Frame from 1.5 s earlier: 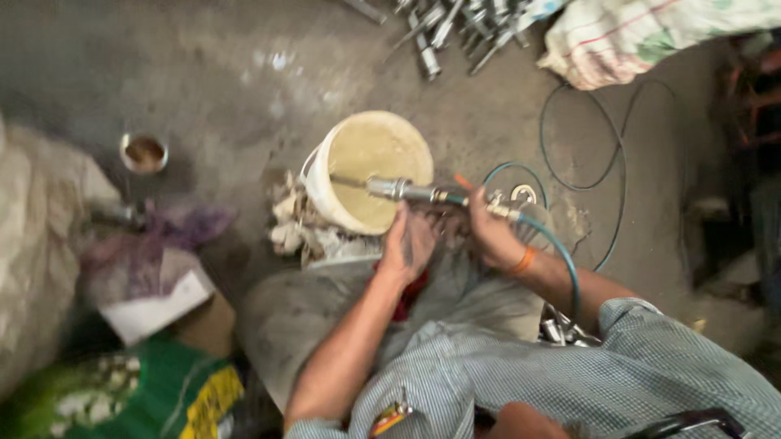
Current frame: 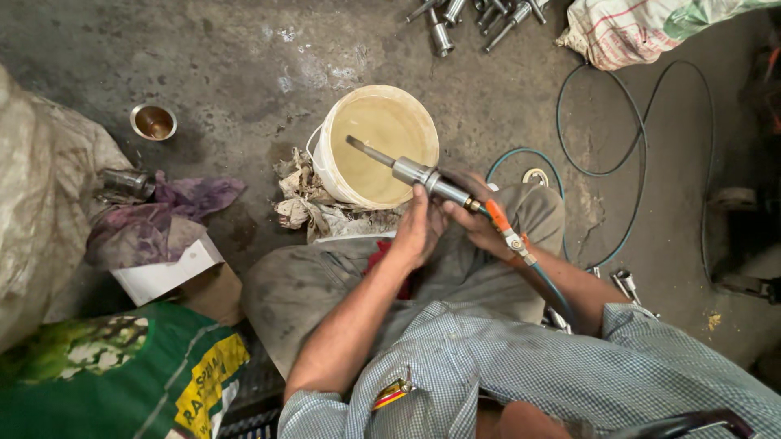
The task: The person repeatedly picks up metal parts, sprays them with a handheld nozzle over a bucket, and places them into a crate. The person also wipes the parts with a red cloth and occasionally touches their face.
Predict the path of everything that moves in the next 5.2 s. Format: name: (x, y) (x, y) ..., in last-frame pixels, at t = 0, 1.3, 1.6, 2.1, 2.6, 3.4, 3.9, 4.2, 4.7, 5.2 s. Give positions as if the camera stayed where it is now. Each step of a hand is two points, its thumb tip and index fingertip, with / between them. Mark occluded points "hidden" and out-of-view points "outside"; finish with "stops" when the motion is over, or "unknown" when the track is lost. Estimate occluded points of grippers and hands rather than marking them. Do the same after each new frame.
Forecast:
metal hose nozzle with orange valve: (456, 195) (418, 170) (418, 170) (460, 199) (457, 256) (483, 277) (479, 254) (466, 224) (455, 226) (461, 221)
steel cylinder part with long shaft: (400, 167) (375, 150) (374, 149) (400, 167) (415, 212) (449, 231) (456, 218) (452, 184) (431, 182) (517, 156)
left hand: (414, 184)/(445, 178) (403, 182)/(416, 177) (403, 183)/(418, 166) (400, 186)/(433, 168) (415, 199)/(424, 207) (460, 232)/(458, 225) (496, 217)/(471, 200) (454, 220)/(419, 174) (443, 193)/(408, 158) (531, 107)/(520, 98)
right hand: (446, 206)/(444, 173) (416, 181)/(407, 151) (414, 182)/(405, 151) (452, 215)/(449, 175) (501, 273)/(501, 262) (488, 260)/(481, 237) (464, 272)/(446, 246) (450, 244)/(441, 233) (446, 239)/(438, 211) (462, 246)/(452, 214)

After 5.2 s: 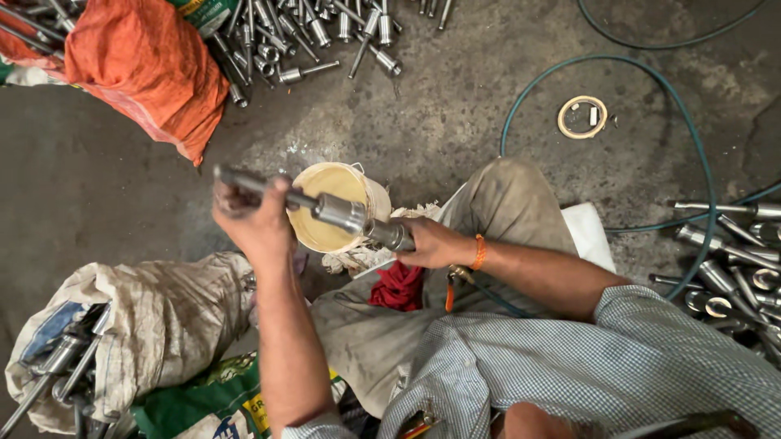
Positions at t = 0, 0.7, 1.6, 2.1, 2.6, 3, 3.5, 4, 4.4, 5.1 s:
metal hose nozzle with orange valve: (397, 237) (395, 249) (429, 221) (451, 216) (473, 212) (427, 198) (401, 274) (409, 323) stops
steel cylinder part with long shaft: (315, 205) (358, 110) hidden hidden hidden hidden hidden hidden hidden hidden
steel cylinder part with long shaft: hidden hidden hidden hidden hidden hidden outside (312, 390) (362, 343) (362, 346)
left hand: (286, 176)/(270, 179) (358, 81)/(355, 80) (320, 364)/(310, 345) outside outside outside outside (254, 437)/(255, 429) (303, 361)/(304, 361) (311, 364)/(310, 369)
right hand: (399, 259)/(388, 233) (408, 265)/(394, 243) (424, 241)/(425, 228) unknown

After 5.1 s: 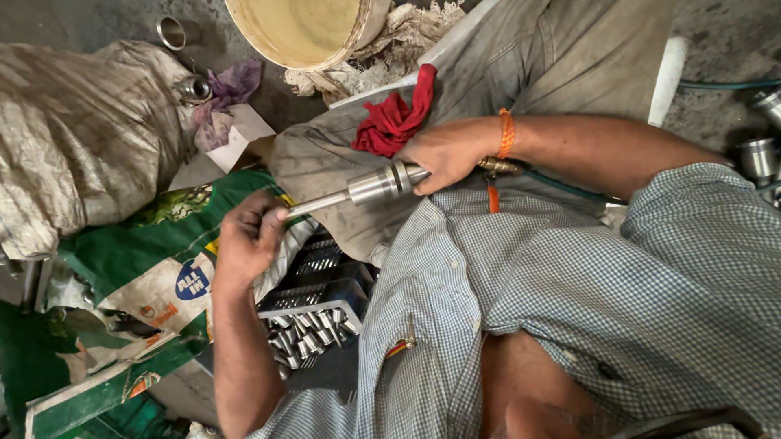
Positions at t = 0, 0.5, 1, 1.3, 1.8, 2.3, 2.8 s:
metal hose nozzle with orange valve: (417, 174) (417, 170) (424, 89) (450, 19) (481, 71) (469, 87) (425, 66)
steel cylinder part with long shaft: (349, 193) (350, 185) (354, 44) outside outside (385, 24) (367, 15)
left hand: (285, 209)/(285, 214) (278, 200)/(282, 214) (383, 208)/(381, 176) (481, 154)/(477, 132) (427, 85)/(446, 55) (426, 59)/(451, 72) (379, 53)/(435, 20)
right hand: (424, 194)/(416, 176) (423, 190)/(416, 175) (408, 123)/(414, 111) (424, 39)/(437, 46) (467, 85)/(486, 100) (506, 86)/(498, 66) (465, 126)/(437, 61)

